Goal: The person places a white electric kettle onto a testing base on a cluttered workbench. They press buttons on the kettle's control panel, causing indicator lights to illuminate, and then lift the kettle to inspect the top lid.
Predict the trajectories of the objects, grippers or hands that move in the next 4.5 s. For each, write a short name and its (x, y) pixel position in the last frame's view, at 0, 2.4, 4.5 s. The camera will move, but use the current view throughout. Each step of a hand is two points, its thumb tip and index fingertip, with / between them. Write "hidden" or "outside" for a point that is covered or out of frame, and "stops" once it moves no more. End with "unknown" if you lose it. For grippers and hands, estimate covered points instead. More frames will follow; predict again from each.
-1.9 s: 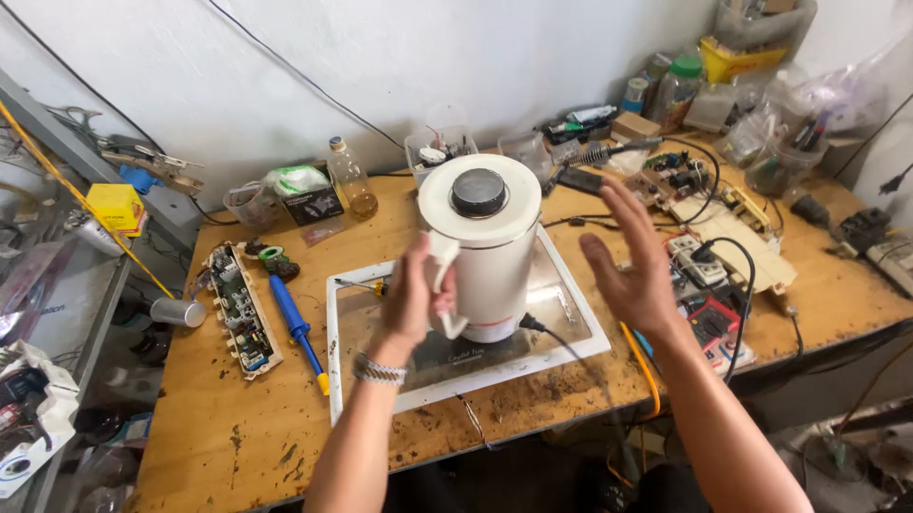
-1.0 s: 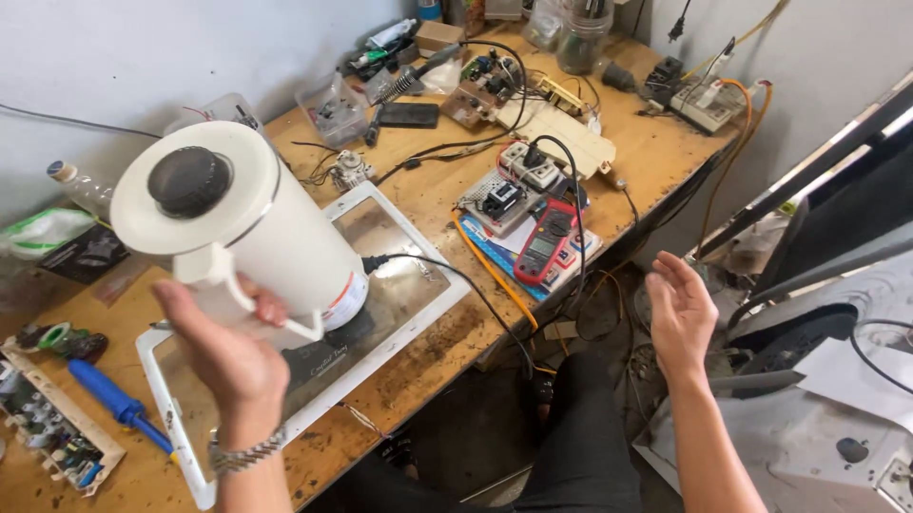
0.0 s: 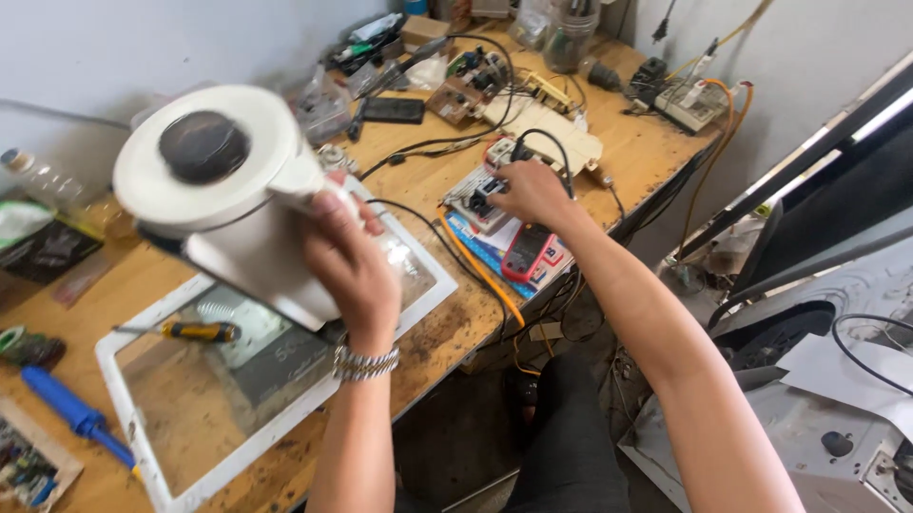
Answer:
white electric kettle: (242, 207) (273, 237) (251, 227)
left hand: (325, 199)/(357, 188) (302, 235)/(269, 217) outside
right hand: (490, 199)/(494, 186) (588, 164)/(588, 156) (322, 134)/(339, 176)

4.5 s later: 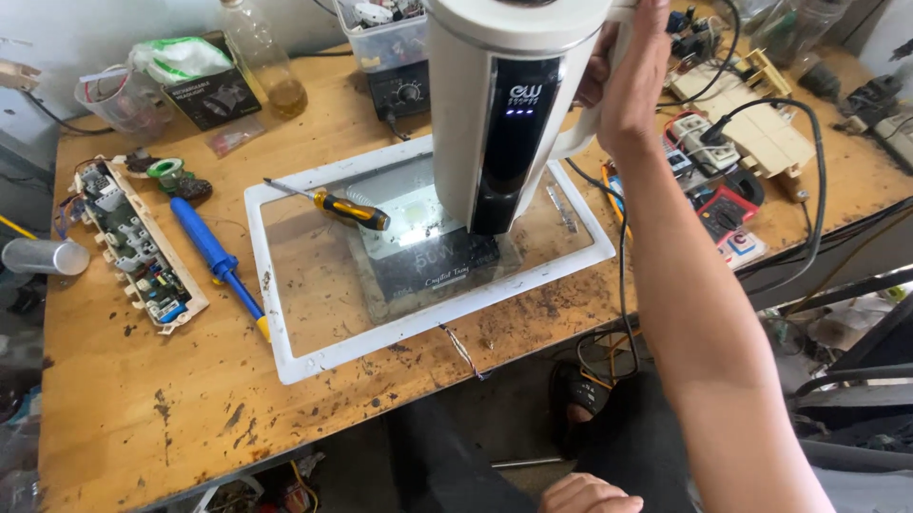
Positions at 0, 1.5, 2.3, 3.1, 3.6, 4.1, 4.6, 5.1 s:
white electric kettle: (506, 100) (471, 120) (437, 107) (440, 112) (440, 107) (440, 112) (436, 108) (423, 103)
left hand: outside/(645, 501) (460, 320)/(445, 305) (463, 320)/(448, 302) (460, 317)/(447, 303) (308, 153)/(303, 147) (345, 44)/(343, 45) (351, 39)/(363, 54) (338, 44)/(339, 62)
right hand: (656, 3)/(605, 75) outside/(578, 51) outside/(546, 71) (570, 64)/(556, 13) (523, 155)/(556, 55) (498, 209)/(569, 73) (463, 225)/(560, 91) (463, 224)/(550, 106)

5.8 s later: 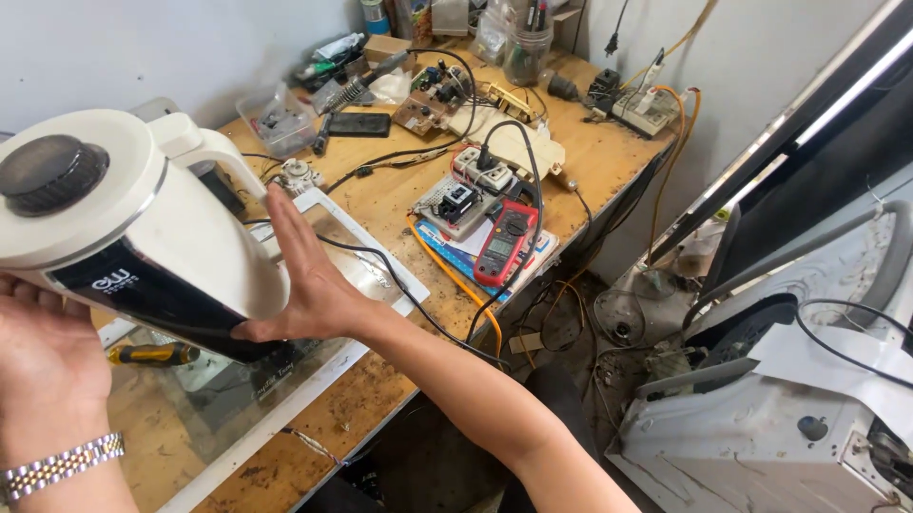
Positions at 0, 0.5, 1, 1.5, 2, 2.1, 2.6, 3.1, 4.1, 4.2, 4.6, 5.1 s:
white electric kettle: (150, 239) (144, 241) (158, 242) (157, 246) (132, 269) (131, 271) (144, 274) (134, 285) (156, 281) (161, 277) (143, 266) (166, 243)
left hand: outside/(13, 239) outside outside/(13, 240) outside/(9, 240) outside outside/(0, 266) outside/(5, 254) outside/(23, 270) outside/(17, 269) outside/(16, 253) (42, 375)/(65, 334) (176, 369)/(144, 341)
right hand: (241, 337)/(273, 201) (252, 339)/(276, 199) (254, 341)/(274, 197) (250, 333)/(262, 197) (250, 344)/(238, 269) (246, 374)/(220, 318) (216, 411)/(174, 365) (285, 332)/(237, 321) (273, 365)/(230, 365) (278, 362)/(237, 364) (289, 362)/(246, 366) (259, 379)/(213, 384)

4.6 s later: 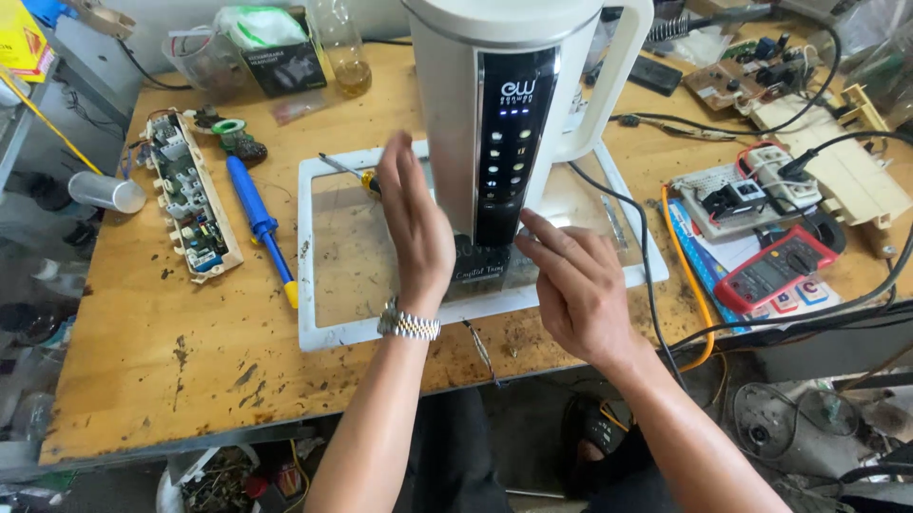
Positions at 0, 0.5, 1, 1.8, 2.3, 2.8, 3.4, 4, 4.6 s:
left hand: (399, 153)/(398, 132) (447, 212)/(432, 174) (457, 219)/(438, 176) (463, 220)/(439, 178) stops
right hand: (553, 262)/(518, 243) (524, 261)/(488, 242) (532, 252)/(498, 235) (528, 243)/(490, 220) (521, 239)/(483, 218) (528, 237)/(492, 215) (538, 234)/(498, 209) (535, 235)/(497, 213) (553, 207)/(541, 177)

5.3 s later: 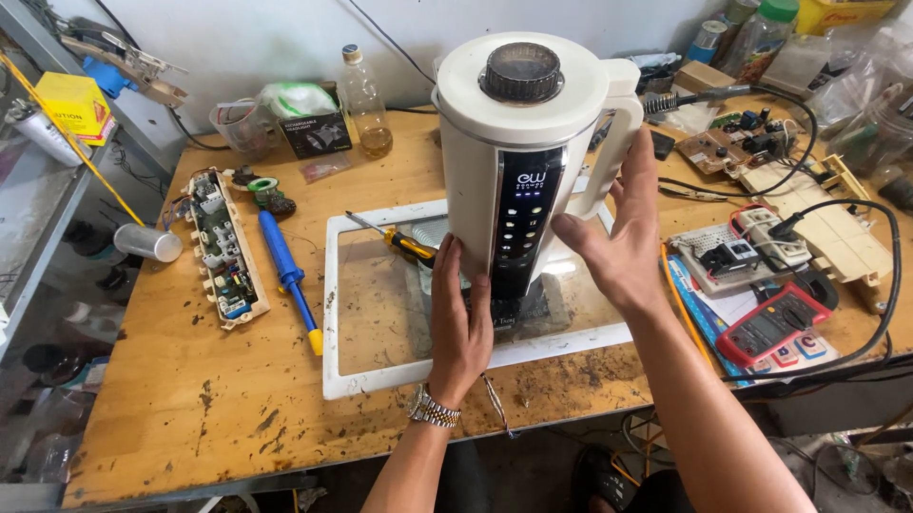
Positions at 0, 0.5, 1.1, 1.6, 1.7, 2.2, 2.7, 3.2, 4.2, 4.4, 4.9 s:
right hand: (549, 224)/(648, 126) (548, 217)/(648, 132) (544, 219)/(644, 133) (551, 213)/(646, 130) (554, 213)/(647, 131) (556, 213)/(646, 132) (564, 209)/(643, 131) (533, 266)/(620, 185) (541, 227)/(637, 150) stops

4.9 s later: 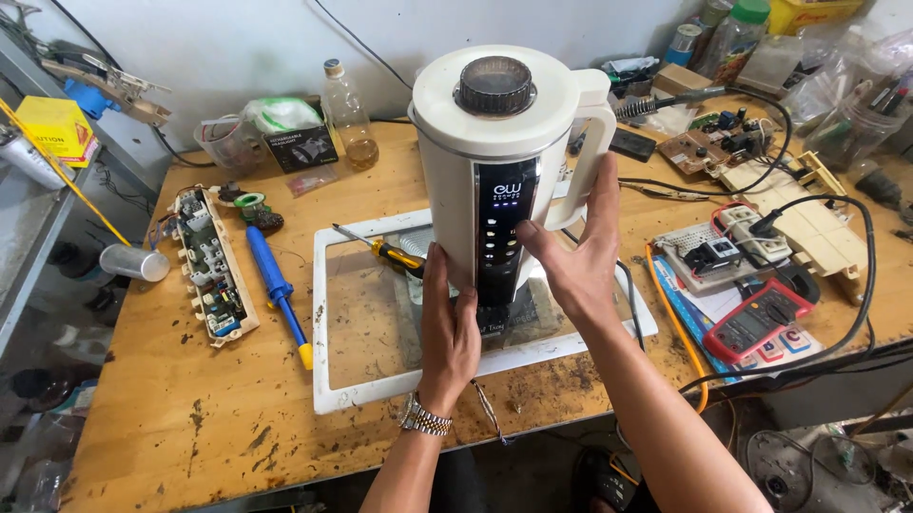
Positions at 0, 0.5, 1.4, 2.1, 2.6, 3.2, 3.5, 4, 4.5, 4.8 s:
right hand: (516, 234)/(612, 159) (534, 230)/(614, 159) (547, 225)/(615, 157) (548, 228)/(612, 153) (550, 228)/(612, 155) (549, 229)/(612, 156) (549, 231)/(611, 156) (528, 265)/(606, 172) (504, 286)/(599, 178) (506, 290)/(600, 182)

